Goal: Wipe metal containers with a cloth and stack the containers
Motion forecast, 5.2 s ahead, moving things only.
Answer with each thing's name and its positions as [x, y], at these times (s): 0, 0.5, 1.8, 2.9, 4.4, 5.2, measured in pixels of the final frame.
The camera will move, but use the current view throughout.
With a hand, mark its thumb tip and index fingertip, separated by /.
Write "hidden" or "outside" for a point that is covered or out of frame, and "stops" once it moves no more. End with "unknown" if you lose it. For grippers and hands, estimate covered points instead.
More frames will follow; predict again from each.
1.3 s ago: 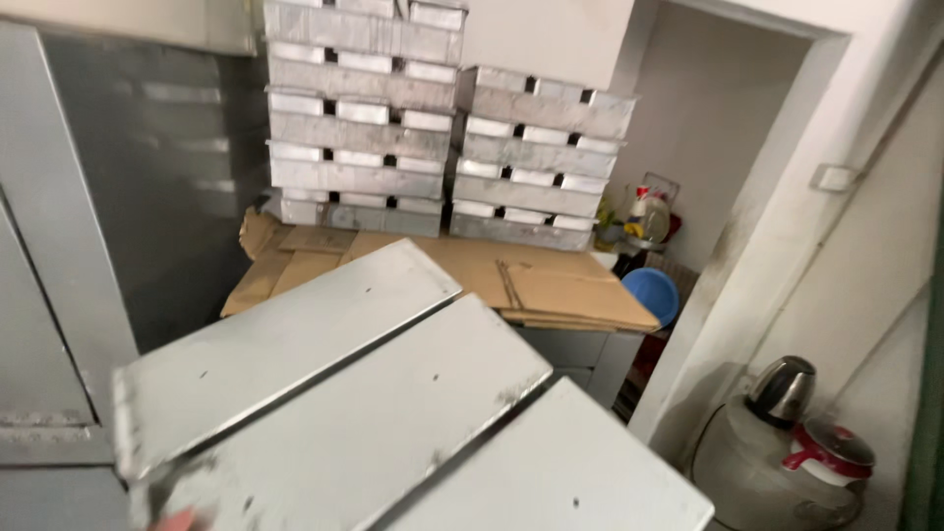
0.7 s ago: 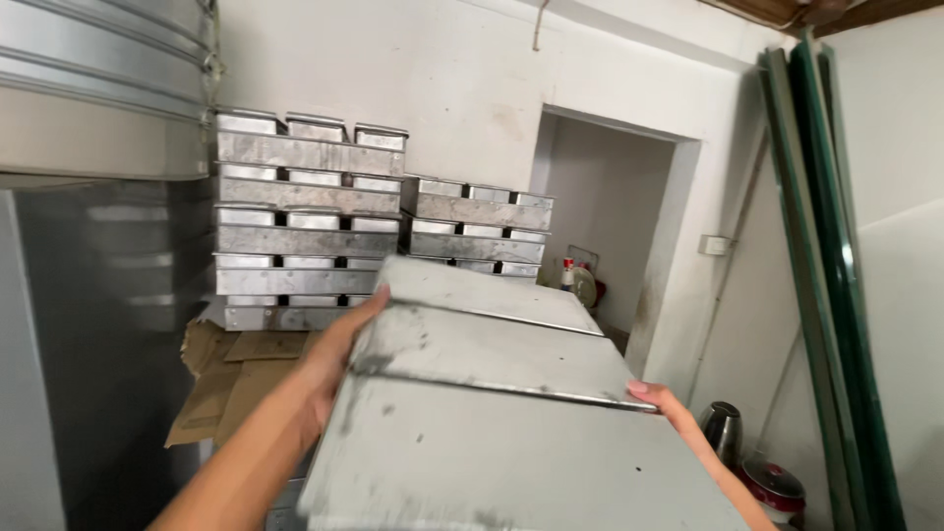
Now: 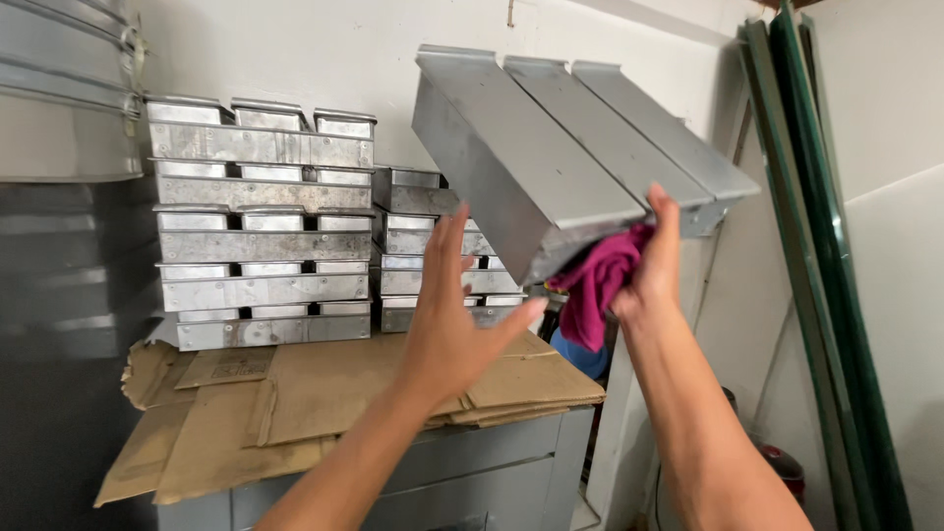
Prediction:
three-section metal loaf pan with lids: [568, 159] [550, 136] [486, 155] [468, 152] [468, 151] [475, 160]
magenta cloth: [594, 282] [523, 209] [569, 235] [536, 222] [528, 222] [572, 242]
left hand: [547, 321]/[464, 218] [517, 184]/[453, 141] [426, 145]/[405, 148] [419, 199]/[417, 172] [419, 209]/[398, 166] [377, 243]/[369, 214]
right hand: [646, 181]/[621, 221] [556, 141]/[559, 196] [566, 182]/[573, 176] [536, 173]/[539, 176] [531, 176]/[537, 178] [590, 193]/[583, 206]

